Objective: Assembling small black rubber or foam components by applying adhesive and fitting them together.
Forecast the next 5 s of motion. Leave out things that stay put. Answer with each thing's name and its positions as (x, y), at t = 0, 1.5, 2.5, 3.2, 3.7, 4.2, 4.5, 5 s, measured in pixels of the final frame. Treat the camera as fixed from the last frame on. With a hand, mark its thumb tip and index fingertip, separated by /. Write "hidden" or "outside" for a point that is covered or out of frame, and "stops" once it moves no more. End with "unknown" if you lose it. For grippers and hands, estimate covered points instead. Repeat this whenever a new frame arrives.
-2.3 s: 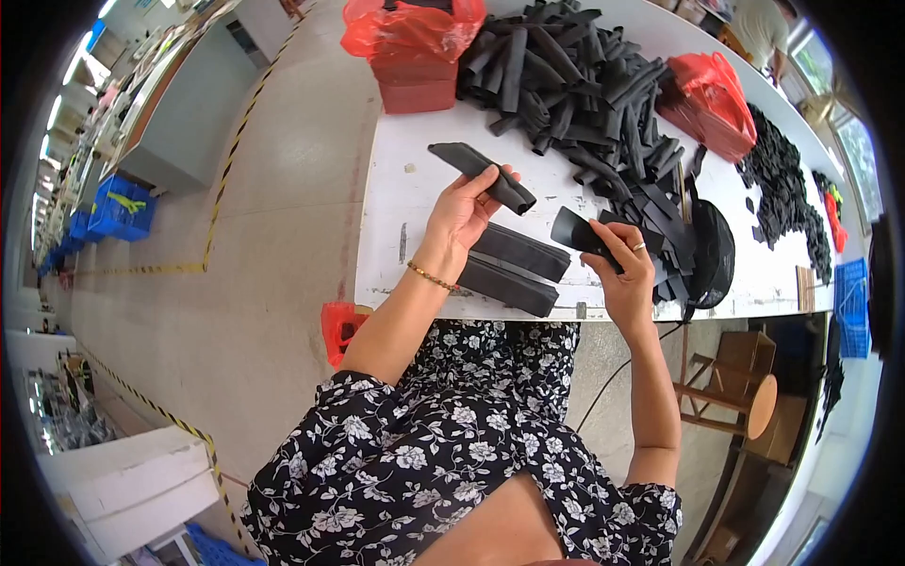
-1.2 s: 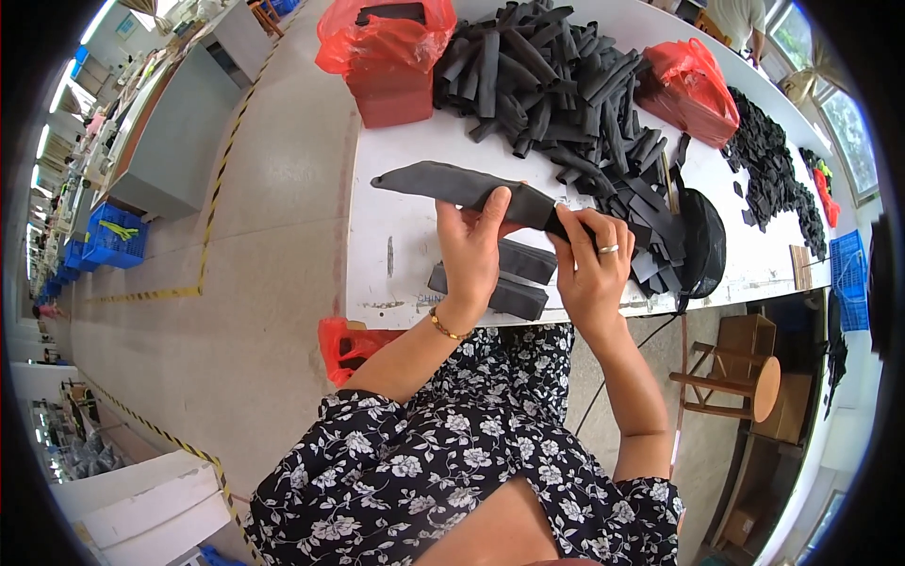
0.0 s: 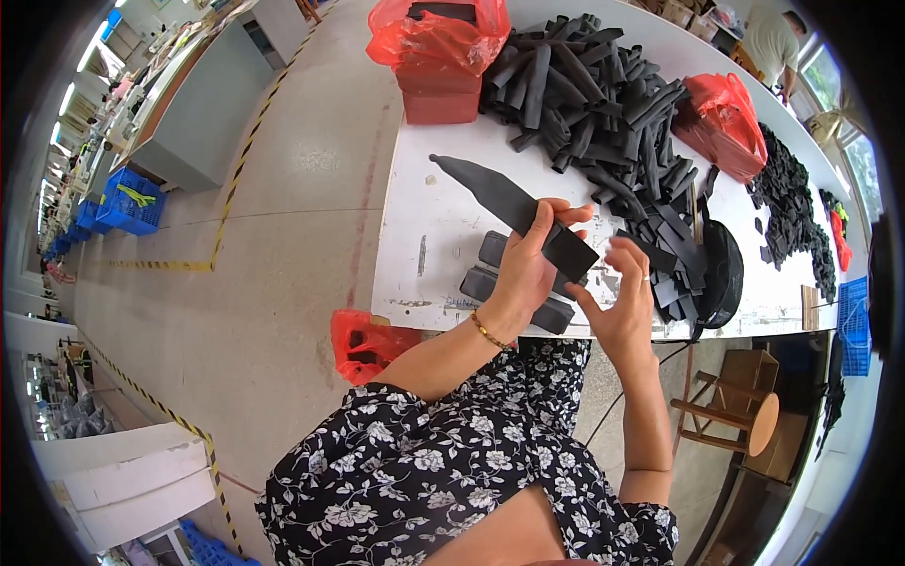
dark gray fabric sleeve: (506, 202) (555, 236) (518, 212) (575, 233) (571, 243) (534, 261) (532, 261) (540, 261)
left hand: (542, 202)/(566, 204) (504, 200)/(509, 189) (448, 188)/(450, 181) (505, 200)/(504, 193) (507, 209)/(507, 203) (495, 228)/(488, 229) (494, 243)/(484, 238) (522, 246)/(520, 242)
right hand: (588, 276)/(607, 258) (606, 294)/(612, 287) (672, 263)/(667, 262) (630, 245)/(615, 246) (617, 261)/(606, 271) (582, 273)/(585, 274) (577, 275)/(585, 273) (573, 270)/(581, 269)

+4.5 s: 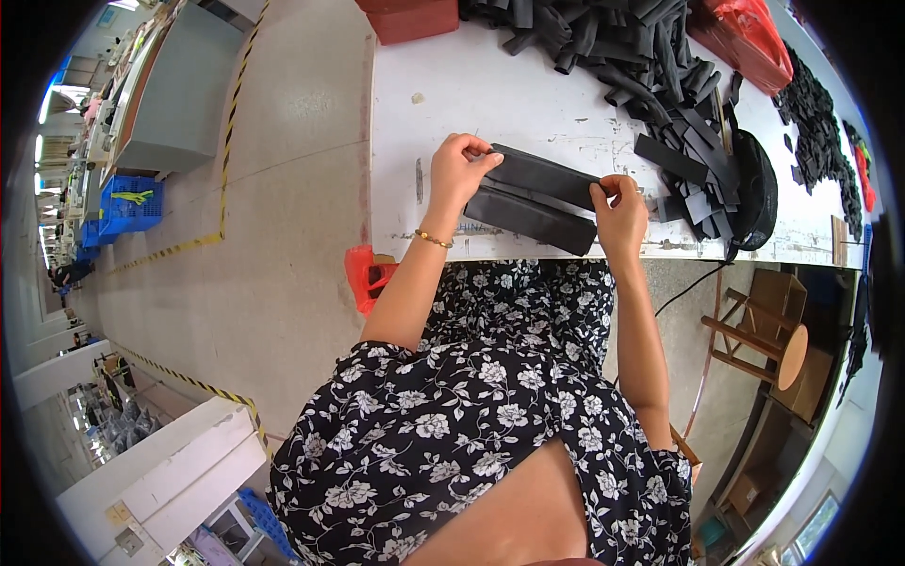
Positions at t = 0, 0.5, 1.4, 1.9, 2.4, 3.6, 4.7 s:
dark gray fabric sleeve: (543, 175) (561, 171) (567, 182) stops
dark gray fabric sleeve: hidden hidden outside (558, 59) (532, 87) (541, 93) (505, 89)
flat black insert strip: (670, 158) (670, 158) (656, 164) (643, 96) (626, 165) (617, 145) (599, 155)
left hand: (499, 158)/(487, 153) (531, 158)/(528, 154) outside (559, 63)/(562, 60) (547, 93)/(552, 85) (564, 105)/(548, 76) (568, 103)/(598, 98)
right hand: (597, 188)/(606, 185) (593, 182)/(601, 180) (666, 184)/(666, 178) (632, 130)/(641, 111) (617, 185)/(640, 167) (640, 163)/(638, 152) (602, 188)/(614, 172)

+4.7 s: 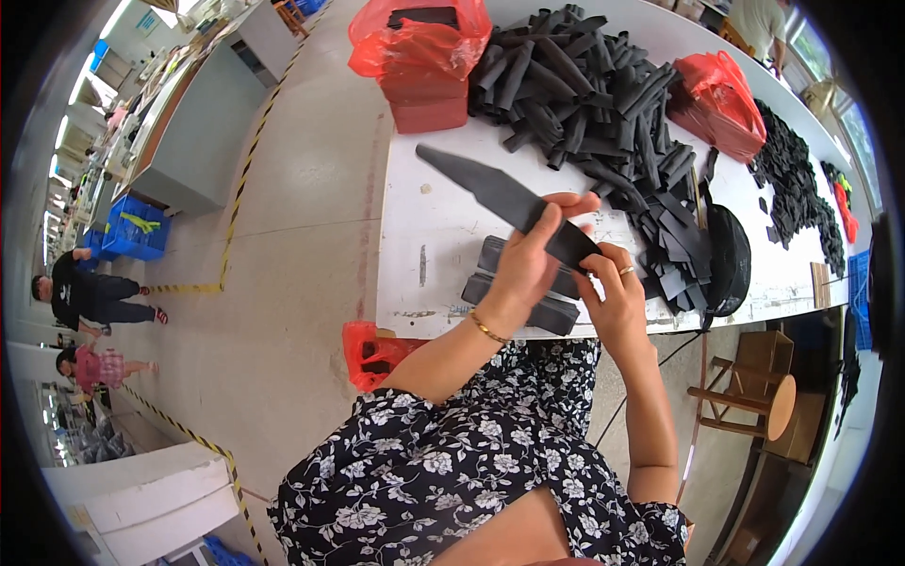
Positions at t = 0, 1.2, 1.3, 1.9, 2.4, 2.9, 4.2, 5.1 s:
dark gray fabric sleeve: (499, 192) (546, 214) (540, 215) (528, 213) (519, 207) (536, 224) (517, 302) (538, 309)
left hand: (550, 204)/(576, 198) (511, 189)/(517, 183) (500, 191)/(505, 187) (498, 186)/(530, 180) (467, 173)/(497, 175) (494, 183)/(520, 186) (482, 282)/(477, 274) (503, 82)/(485, 77)
right hand: (579, 276)/(588, 261) (605, 268)/(608, 260) (603, 272)/(607, 263) (585, 266)/(589, 257) (608, 219)/(604, 209) (572, 240)/(574, 237) (556, 305)/(570, 293) (695, 259)/(696, 250)

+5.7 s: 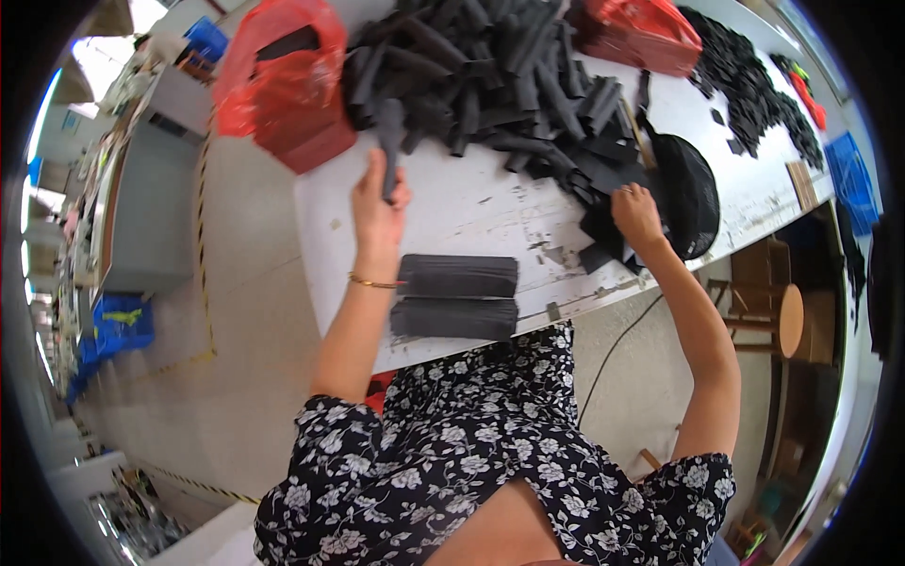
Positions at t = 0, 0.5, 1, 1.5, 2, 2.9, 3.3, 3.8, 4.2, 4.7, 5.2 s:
dark gray fabric sleeve: (389, 146) (463, 202) (414, 224) (425, 231) (338, 281) (377, 271) (378, 284) (400, 281) (411, 295) (430, 284) (389, 297)
flat black insert strip: (618, 183) (509, 210) (528, 261) (517, 250) (495, 276) hidden hidden hidden hidden hidden hidden
left hand: (371, 151)/(389, 167) (472, 210)/(492, 193) (430, 210)/(442, 202) (445, 218)/(452, 201) (450, 243)/(452, 197) (414, 232)/(446, 210) (431, 252)/(464, 231) (365, 245)/(375, 230) (372, 259)/(386, 249) (368, 252)/(378, 242) (330, 262)/(342, 250)
right hand: (618, 204)/(620, 199) (519, 233)/(518, 220) (532, 281)/(529, 240) (539, 265)/(520, 242) (499, 288)/(502, 247) (506, 287)/(506, 284) (502, 290)/(499, 289) (518, 290)/(512, 285) (525, 301)/(521, 292) (538, 250)/(535, 246) (482, 276)/(492, 268)

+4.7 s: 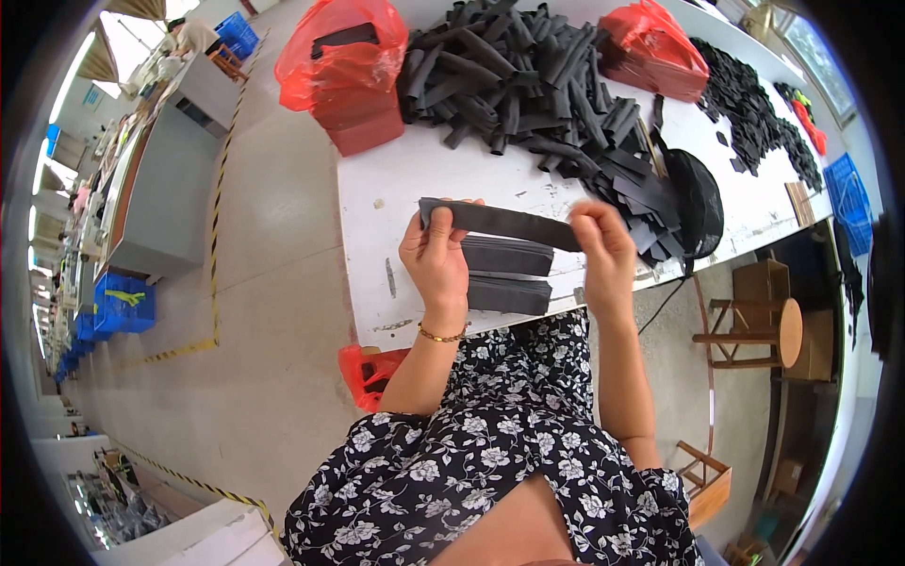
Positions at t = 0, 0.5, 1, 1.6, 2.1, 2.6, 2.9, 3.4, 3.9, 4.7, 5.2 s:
dark gray fabric sleeve: (502, 224) (469, 228) (472, 239) (494, 255) (511, 251) stops
dark gray fabric sleeve: hidden hidden hidden hidden hidden (410, 64) (425, 75) (497, 141) (466, 187) (477, 195) (448, 201)
dark gray fabric sleeve: hidden hidden hidden hidden hidden hidden (450, 93) (528, 155) (514, 170) stops
flat black insert strip: hidden hidden hidden hidden hidden (621, 204) (615, 205) (544, 195) (575, 232) (557, 231) (543, 244)
left hand: (434, 208)/(443, 202) (397, 214)/(408, 206) (414, 213)/(422, 209) (458, 250)/(440, 241) (440, 115)/(444, 121) (424, 81)/(417, 81) (441, 96)/(443, 99) (498, 174)/(533, 173) (467, 180)/(481, 178) (483, 196)/(495, 184) (514, 200)/(529, 178)
right hand: (578, 220)/(575, 219) (534, 236)/(542, 229) (545, 241)/(547, 234) (543, 250)/(551, 248) (645, 202)/(647, 186) (635, 225)/(634, 208) (625, 224)/(625, 209) (554, 221)/(550, 202) (567, 251)/(575, 217) (564, 245)/(559, 223) (543, 257)/(551, 219)

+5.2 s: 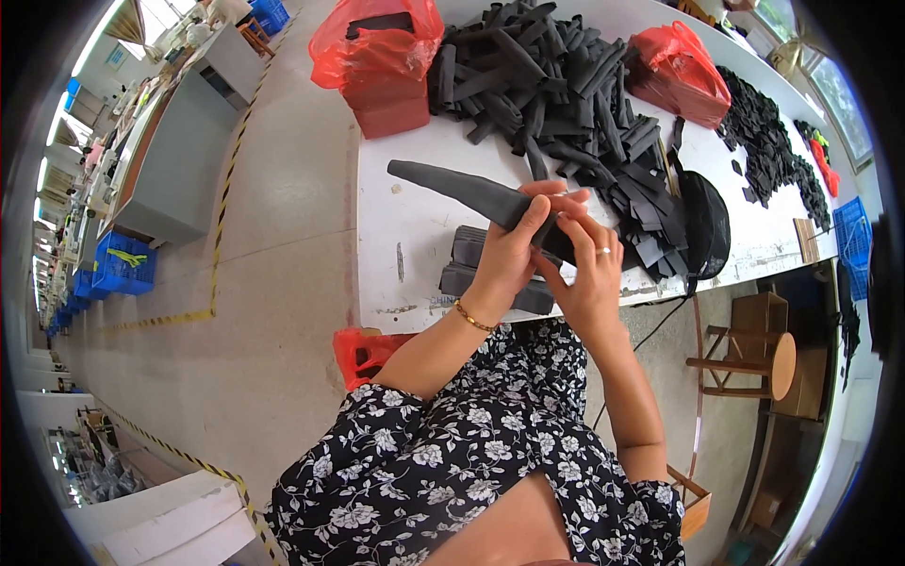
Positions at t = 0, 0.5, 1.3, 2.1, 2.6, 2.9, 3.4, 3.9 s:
dark gray fabric sleeve: (470, 190) (468, 193) (491, 205) (492, 214) (511, 219) (506, 210) (509, 210) (516, 216)
left hand: (535, 196)/(550, 177) (513, 187)/(533, 184) (486, 182)/(512, 166) (507, 196)/(533, 195) (463, 207)/(469, 196) (463, 207)/(467, 199) stops
right hand: (554, 256)/(568, 219) (564, 264)/(568, 245) (562, 253)/(573, 247) (553, 252)/(562, 247) (569, 258)/(575, 250) (567, 250)/(577, 235) (579, 221)/(578, 216) (559, 240)/(567, 247)

